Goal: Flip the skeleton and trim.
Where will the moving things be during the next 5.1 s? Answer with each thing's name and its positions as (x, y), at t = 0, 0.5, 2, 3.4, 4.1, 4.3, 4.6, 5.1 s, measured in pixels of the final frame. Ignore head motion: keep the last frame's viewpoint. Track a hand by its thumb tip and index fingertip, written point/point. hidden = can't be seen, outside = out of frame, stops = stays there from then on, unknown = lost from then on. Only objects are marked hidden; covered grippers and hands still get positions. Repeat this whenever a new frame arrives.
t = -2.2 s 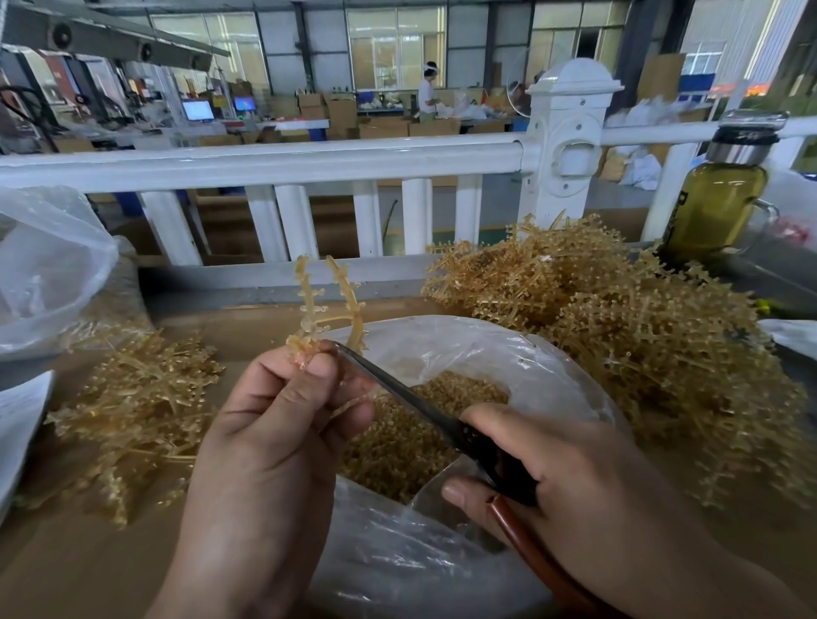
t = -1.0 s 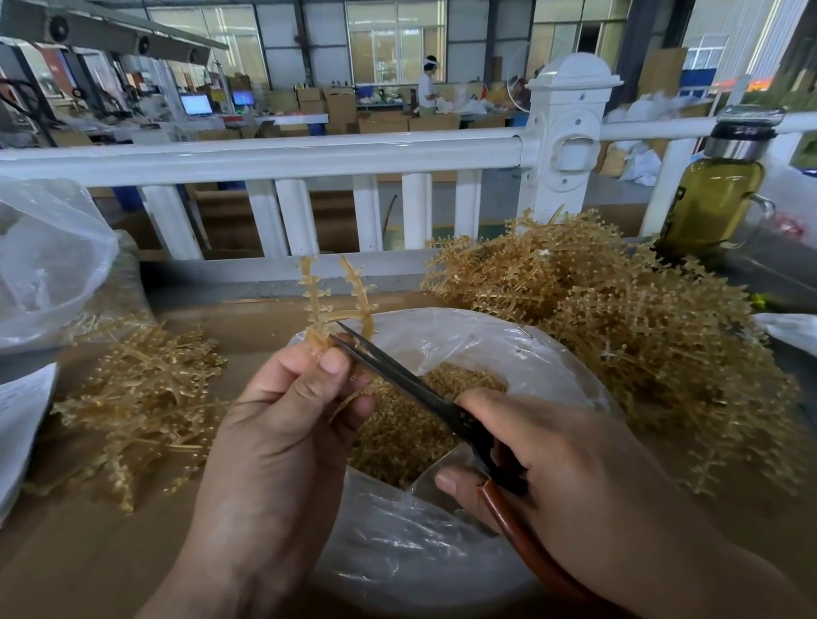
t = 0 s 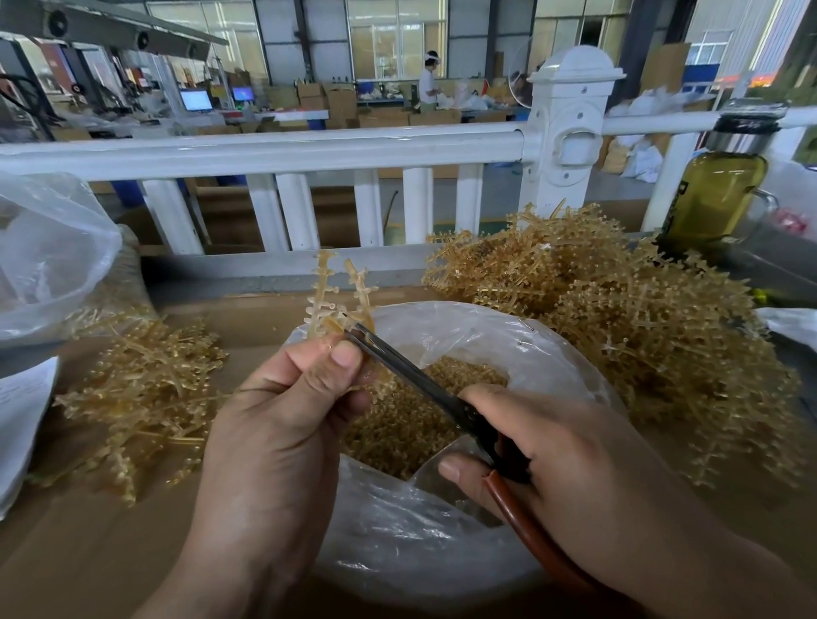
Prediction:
golden plastic branch skeleton: (337, 315) (338, 318) (349, 326) (352, 322) (350, 323) stops
left hand: (369, 346)/(358, 351) (348, 348)/(352, 352) (336, 346)/(355, 361) (345, 342)/(350, 363) (332, 344)/(344, 362) (335, 347)/(339, 368) (339, 347)/(346, 365) (342, 345)/(340, 373)
right hand: (443, 464)/(454, 428) (445, 454)/(461, 431) (452, 461)/(478, 440) (465, 458)/(503, 449) (455, 468)/(476, 438) (454, 471)/(467, 432) (453, 460)/(462, 426) (457, 459)/(470, 434)

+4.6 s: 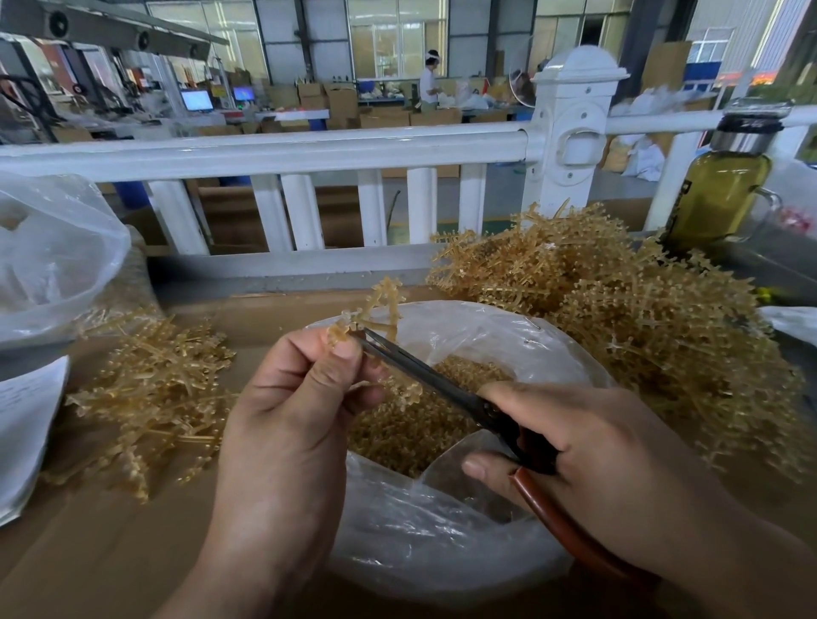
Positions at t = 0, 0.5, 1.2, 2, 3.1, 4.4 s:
left hand: (351, 346)/(360, 363) (354, 344)/(354, 372) (347, 347)/(363, 368) (349, 350)/(350, 353) (341, 339)/(352, 343) (347, 345)/(355, 366)
right hand: (465, 457)/(472, 424) (469, 456)/(479, 431) (464, 462)/(517, 460) (458, 457)/(485, 438) (461, 464)/(468, 423) (455, 467)/(465, 427)

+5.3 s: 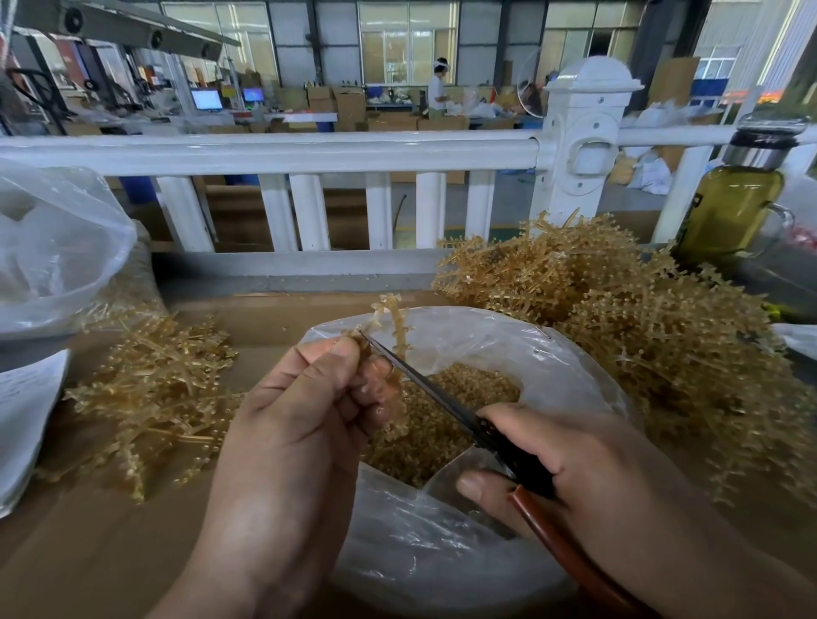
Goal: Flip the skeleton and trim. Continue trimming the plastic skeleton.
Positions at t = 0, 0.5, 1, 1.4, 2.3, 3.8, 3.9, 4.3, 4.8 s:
scissors with red-brown handles: (485, 431) (480, 432) (484, 431) (486, 431) (560, 358) (555, 362) (554, 362) (586, 356) (559, 361)
golden plastic branch skeleton: (379, 336) (382, 339) (387, 340) (388, 340) (440, 424) (455, 423) (455, 411) (457, 446) (438, 404)
left hand: (362, 348)/(357, 374) (355, 355)/(362, 383) (360, 353)/(371, 378) (364, 360)/(369, 380) (432, 396)/(413, 394) (465, 483)/(448, 372) (464, 463)/(418, 340) (480, 426)/(478, 447) (472, 440)/(475, 423)
right hand: (467, 478)/(479, 452) (462, 491)/(466, 445) (463, 478)/(470, 440) (462, 473)/(478, 453) (525, 398)/(511, 338) (514, 421)/(511, 360) (507, 434)/(507, 361) (484, 427)/(520, 353) (477, 435)/(507, 359)

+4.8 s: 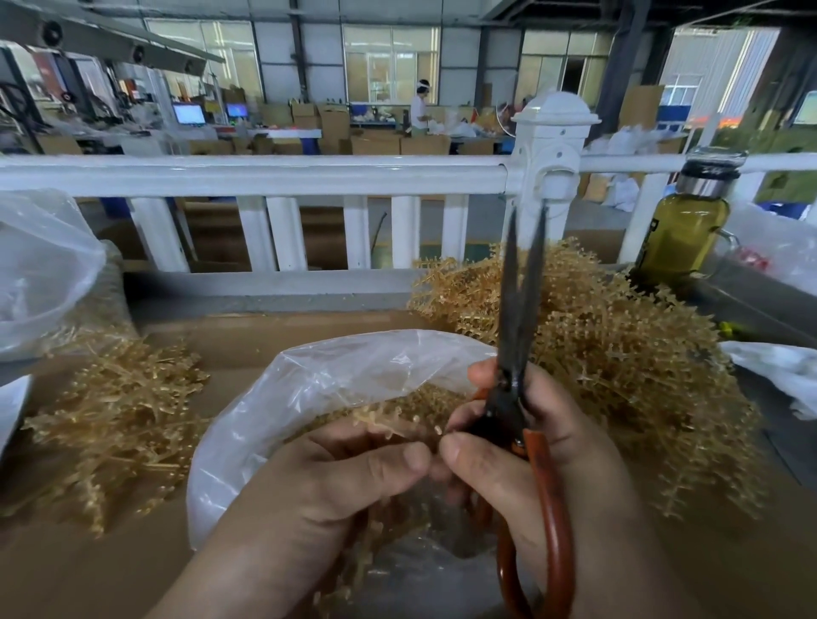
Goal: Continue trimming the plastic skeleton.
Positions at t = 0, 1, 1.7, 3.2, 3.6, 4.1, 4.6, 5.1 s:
scissors with red-brown handles: (507, 389) (464, 408) (468, 431) (439, 451) (443, 453) (447, 452) stops
golden plastic branch skeleton: (396, 431) (330, 381) (294, 363) (257, 359) stops
left hand: (426, 466)/(434, 448) (394, 444)/(376, 401) (319, 371)/(316, 375) (306, 368)/(286, 360) (304, 365)/(283, 358) stops
right hand: (432, 461)/(458, 387) (413, 473)/(426, 392) (430, 489)/(440, 396) (424, 536)/(411, 459) (423, 537)/(416, 460) (431, 529)/(436, 422) (429, 532)/(435, 430) (431, 519)/(446, 472)

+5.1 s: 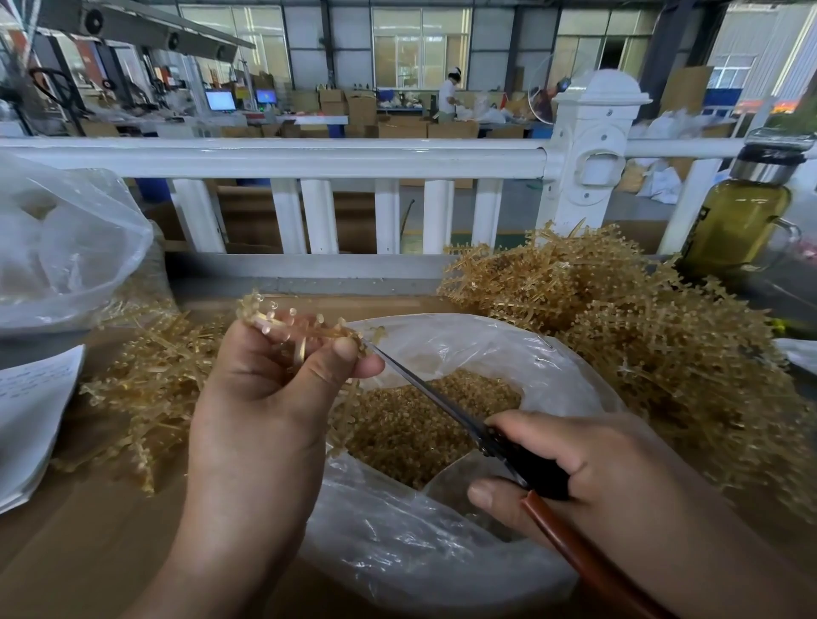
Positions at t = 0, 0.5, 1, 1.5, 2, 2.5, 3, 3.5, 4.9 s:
golden plastic branch skeleton: (308, 329) (305, 338) (312, 340) (307, 339) (311, 339) (319, 339) (316, 339) (341, 340) (386, 367)
left hand: (350, 337)/(332, 331) (346, 353)/(330, 340) (360, 361)/(346, 345) (352, 355)/(339, 341) (361, 361)/(352, 347) (366, 365)/(357, 347) (380, 363)/(358, 345) (365, 361)/(374, 361) (410, 384)/(402, 387)
right hand: (479, 498)/(487, 455) (482, 504)/(483, 428) (477, 493)/(490, 436) (472, 500)/(482, 441) (472, 499)/(474, 434) (478, 484)/(477, 439) (478, 488)/(497, 460) (481, 504)/(473, 418) (484, 478)/(491, 440)

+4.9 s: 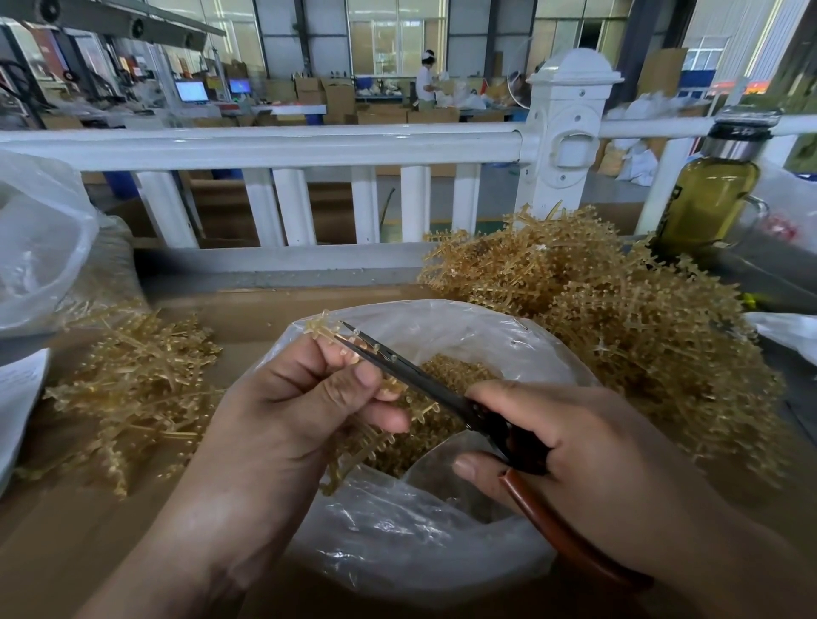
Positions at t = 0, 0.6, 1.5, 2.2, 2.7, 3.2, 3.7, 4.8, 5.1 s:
golden plastic branch skeleton: (355, 355) (354, 355) (350, 350) (352, 347) (342, 337) (349, 340) stops
left hand: (378, 371)/(373, 375) (390, 384)/(376, 384) (369, 370)/(364, 382) (377, 368)/(360, 380) (356, 353)/(356, 369) (362, 359)/(361, 373) (366, 360)/(364, 375) (354, 354)/(368, 363) (342, 349)/(352, 362)
right hand: (457, 462)/(467, 424) (457, 461)/(474, 439) (458, 458)/(481, 445) (456, 458)/(490, 450) (455, 463)/(474, 436) (460, 457)/(482, 435) (460, 455)/(485, 448) (457, 456)/(476, 444) (454, 460)/(470, 441)

